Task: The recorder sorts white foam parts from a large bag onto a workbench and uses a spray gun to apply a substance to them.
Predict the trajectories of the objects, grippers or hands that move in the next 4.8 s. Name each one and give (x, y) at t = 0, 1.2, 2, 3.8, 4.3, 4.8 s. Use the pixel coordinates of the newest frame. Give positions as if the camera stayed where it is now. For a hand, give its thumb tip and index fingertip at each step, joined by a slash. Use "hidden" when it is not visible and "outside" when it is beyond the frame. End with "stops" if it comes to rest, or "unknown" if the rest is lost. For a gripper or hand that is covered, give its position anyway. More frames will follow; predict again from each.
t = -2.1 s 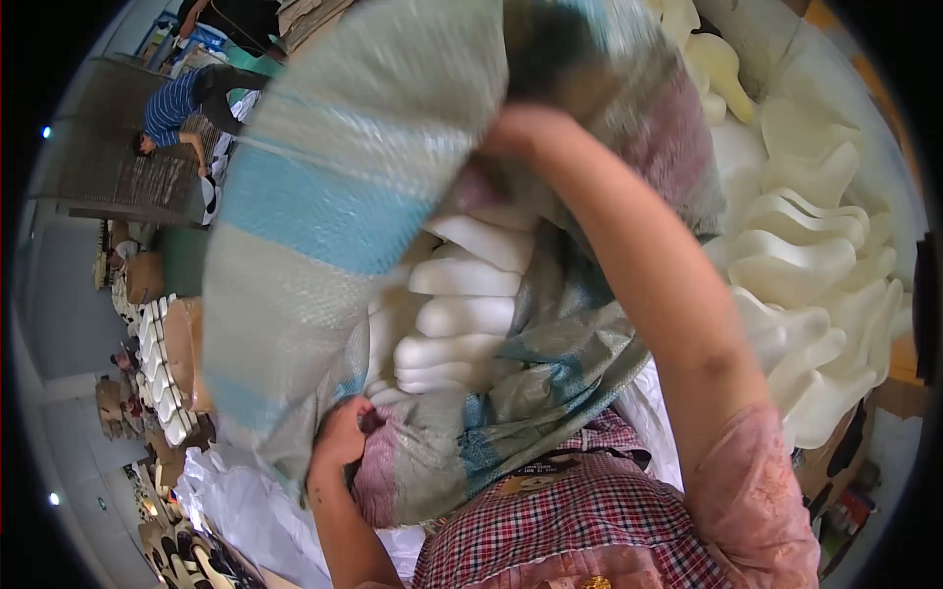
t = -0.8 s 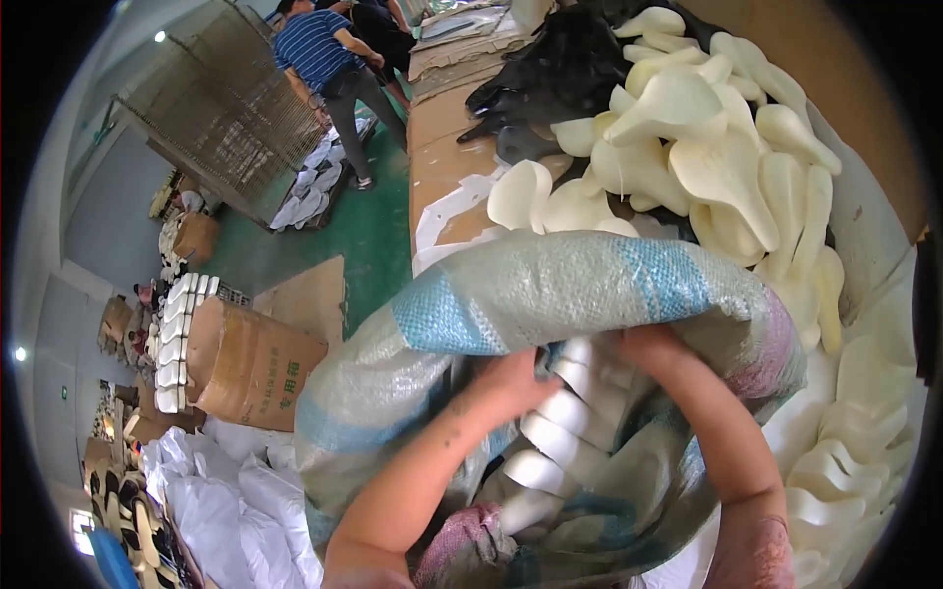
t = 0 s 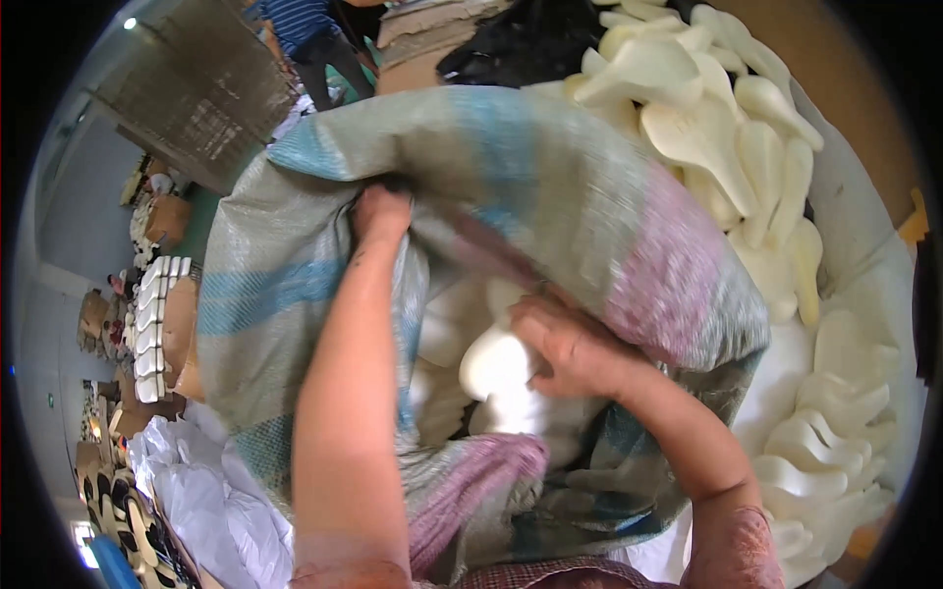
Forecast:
striped woven sack: (471, 221) (664, 322) hidden (593, 551) (576, 406) (522, 377)
stack of white foam saddles: (504, 375) (538, 492) hidden (731, 440) (691, 498) (644, 498)
left hand: (392, 190)/(387, 191) (555, 573)/(535, 433) unknown
right hand: (536, 381)/(515, 329) (631, 404)/(634, 389) unknown

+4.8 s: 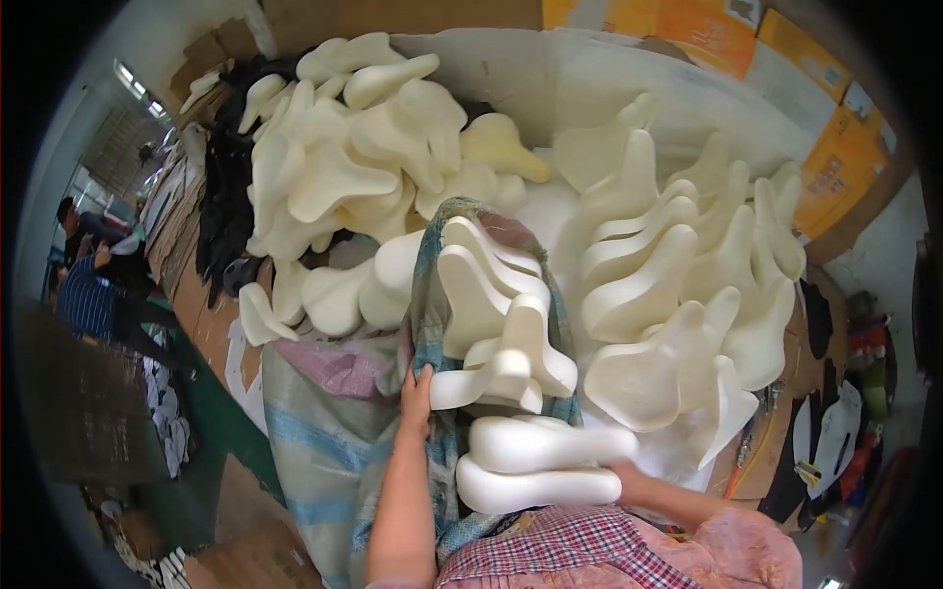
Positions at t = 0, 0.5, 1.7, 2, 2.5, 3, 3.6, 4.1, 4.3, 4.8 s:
striped woven sack: (354, 442) (346, 435) (416, 443) (410, 423) (355, 401) (391, 420) (373, 433) (372, 453) (382, 456) (190, 497)
stack of white foam saddles: (530, 427) (507, 395) (734, 274) stops
small stack of foam saddles: (486, 280) (486, 280) (486, 280) (495, 272) (481, 310) (572, 220) (513, 217) (519, 199) (534, 216) (509, 242)
left hand: (424, 367)/(414, 360) (417, 346)/(396, 333) (514, 329)/(497, 303) (443, 315)/(414, 294) (400, 276)/(374, 244) (214, 416)/(218, 417) (334, 535)/(321, 518) (403, 559)/(365, 553) (371, 562)/(370, 561) unknown
right hand: (577, 485)/(573, 441) (523, 382)/(552, 319) (754, 187)/(799, 152) (500, 277)/(509, 194) (458, 302)/(446, 260) (594, 178)/(563, 138) (523, 190)/(541, 168) (523, 164)/(536, 147) (527, 163)/(549, 139) (365, 422)/(355, 387)

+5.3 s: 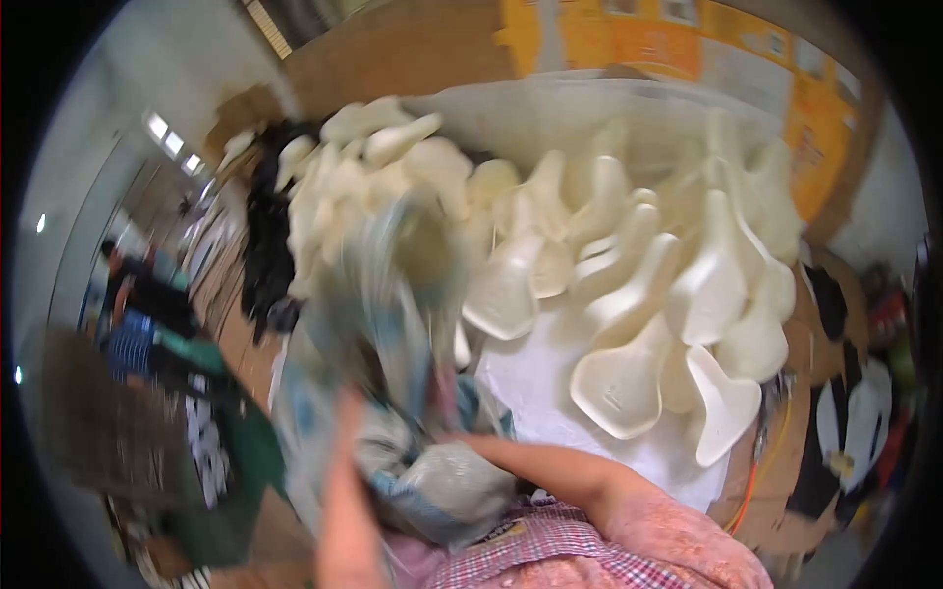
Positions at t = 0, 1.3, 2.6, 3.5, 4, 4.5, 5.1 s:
striped woven sack: (390, 398) (398, 435) (404, 379) stops
metal spray gun: hidden (774, 480) (648, 388) (651, 290) (605, 335) (707, 392) (789, 543)
small stack of foam saddles: (516, 272) (516, 272) (491, 258) (402, 149) hidden hidden hidden
white foam saddle: hidden hidden (503, 189) (503, 189) (499, 195) (398, 99) hidden
left hand: (341, 406)/(340, 404) (469, 350)/(457, 340) (424, 271)/(423, 255) (388, 176)/(388, 172) (477, 217)/(473, 207) (375, 163)/(378, 161) (659, 295)/(656, 252)
right hand: (410, 436)/(410, 419) (763, 498)/(786, 454) (612, 420)/(639, 357) (621, 322)/(661, 265) (583, 365)/(602, 315) (683, 433)/(716, 368) (770, 568)/(797, 521)

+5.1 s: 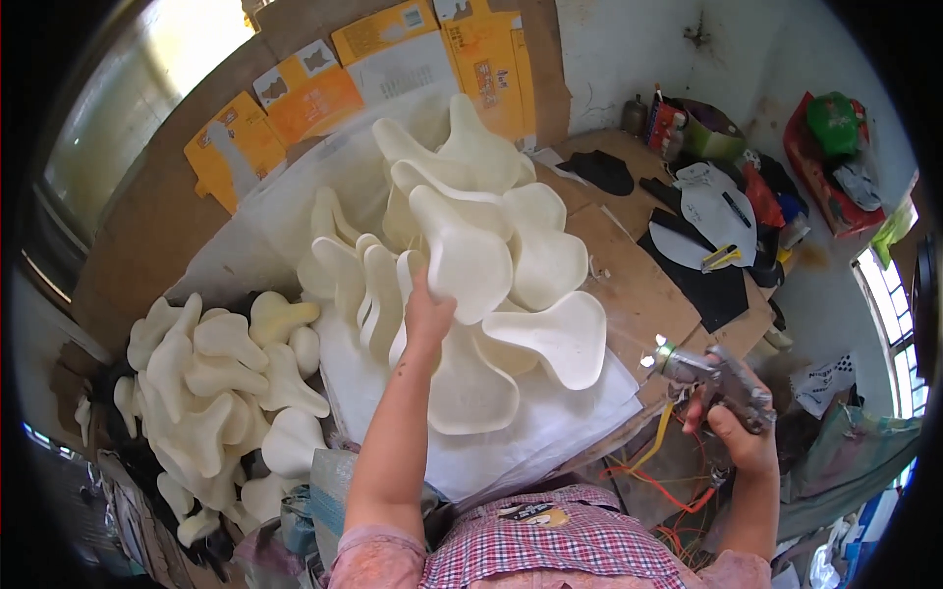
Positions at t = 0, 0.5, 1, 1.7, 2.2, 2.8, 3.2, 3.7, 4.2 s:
metal spray gun: (715, 383) (696, 364) (673, 330) (639, 290) (668, 278) (630, 368) (653, 414) (766, 410) (759, 414)
white foam saddle: (464, 258) (142, 167) (183, 271) hidden hidden hidden hidden hidden hidden
white foam saddle: hidden (454, 233) (459, 208) (221, 202) hidden hidden hidden hidden hidden
white foam saddle: (427, 162) (427, 162) (427, 162) (415, 200) (304, 321) hidden hidden hidden hidden
white foam saddle: (483, 150) (483, 150) (483, 150) (483, 150) (439, 188) (93, 319) hidden hidden hidden
white foam saddle: hidden hidden hidden hidden hidden (339, 389) (308, 365) hidden hidden
nested white foam saddles: (557, 336) (557, 336) (557, 336) (557, 336) (557, 336) (557, 336) (557, 336) (564, 332) (493, 376)
left hand: (452, 297)/(428, 268) (343, 223)/(334, 209) (427, 221)/(422, 224) (400, 221)/(397, 224) (407, 215)/(397, 208) (297, 393)/(296, 397) (268, 398)/(268, 397) (573, 371)/(528, 356) (459, 425)/(442, 402)
right hand: (712, 417)/(707, 359) (693, 399)/(689, 342) (669, 361)/(670, 303) (638, 332)/(636, 271) (661, 325)/(660, 262) (632, 407)/(622, 343) (646, 452)/(647, 390) (764, 439)/(758, 391) (767, 449)/(753, 394)

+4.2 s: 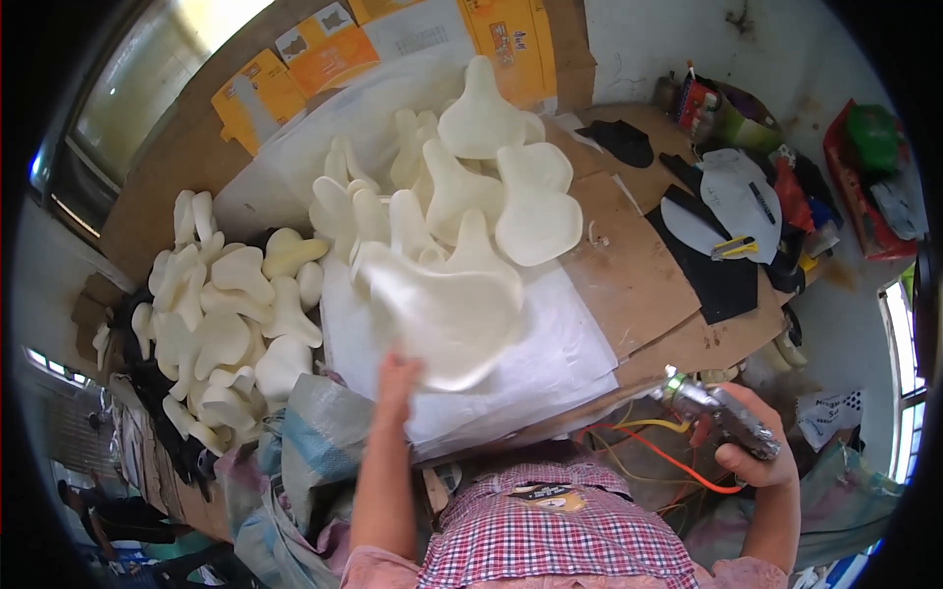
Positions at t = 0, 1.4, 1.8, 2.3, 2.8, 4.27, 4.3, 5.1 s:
metal spray gun: (718, 412) (720, 361) (742, 326) (708, 314) (648, 328) (499, 320) (498, 311) (573, 245)
nested white foam saddles: (449, 317) (447, 302) (467, 283) (150, 181) hidden hidden hidden hidden
left hand: (420, 363)/(411, 340) (422, 345)/(428, 320) (446, 320)/(438, 297) (390, 224)/(363, 210) (376, 279)/(355, 263) (332, 263)/(320, 246) (317, 261)/(306, 246) (392, 274)/(366, 247)
right hand: (717, 458)/(716, 387) (712, 385)/(717, 334) (733, 354)/(739, 304) (704, 339)/(702, 301) (651, 356)/(639, 314) (493, 348)/(498, 305) (491, 340)/(497, 299) (552, 272)/(579, 230)

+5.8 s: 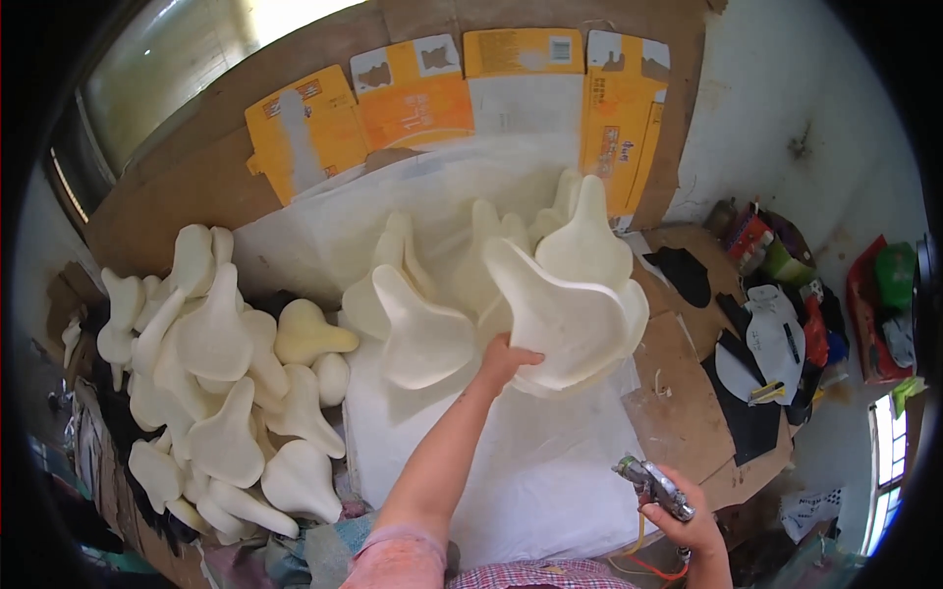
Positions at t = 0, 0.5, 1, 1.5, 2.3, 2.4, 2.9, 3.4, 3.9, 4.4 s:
metal spray gun: (656, 487) (649, 455) (636, 421) (593, 415) (568, 386) (559, 398) (574, 354) (704, 408) (751, 466) (703, 453)
white foam saddle: (423, 336) (438, 323) (187, 253) hidden hidden hidden hidden hidden hidden hidden
white foam saddle: hidden hidden (399, 331) (416, 333) (392, 299) (397, 298) (169, 243) hidden hidden hidden
white foam saddle: hidden hidden hidden hidden hidden hidden (409, 272) (405, 285) (584, 272) (298, 168)
white foam saddle: (586, 243) (586, 243) (586, 243) (586, 243) (586, 243) (586, 243) (586, 243) (586, 243) (585, 208) (342, 124)
left hand: (537, 356)/(532, 337) (414, 361)/(387, 340) (261, 327)/(268, 317) (396, 359)/(382, 349) (379, 317)/(376, 305) (379, 317)/(375, 304) (330, 278)/(320, 271) (362, 276)/(361, 270) (541, 248)/(541, 244) (307, 227)/(316, 225)
right hand: (644, 512)/(651, 472) (625, 494)/(635, 439) (621, 461)/(631, 394) (583, 455)/(588, 390) (556, 431)/(573, 365) (548, 433)/(555, 376) (554, 399)/(587, 335) (696, 447)/(713, 383) (739, 488)/(747, 446) (702, 474)/(704, 434)

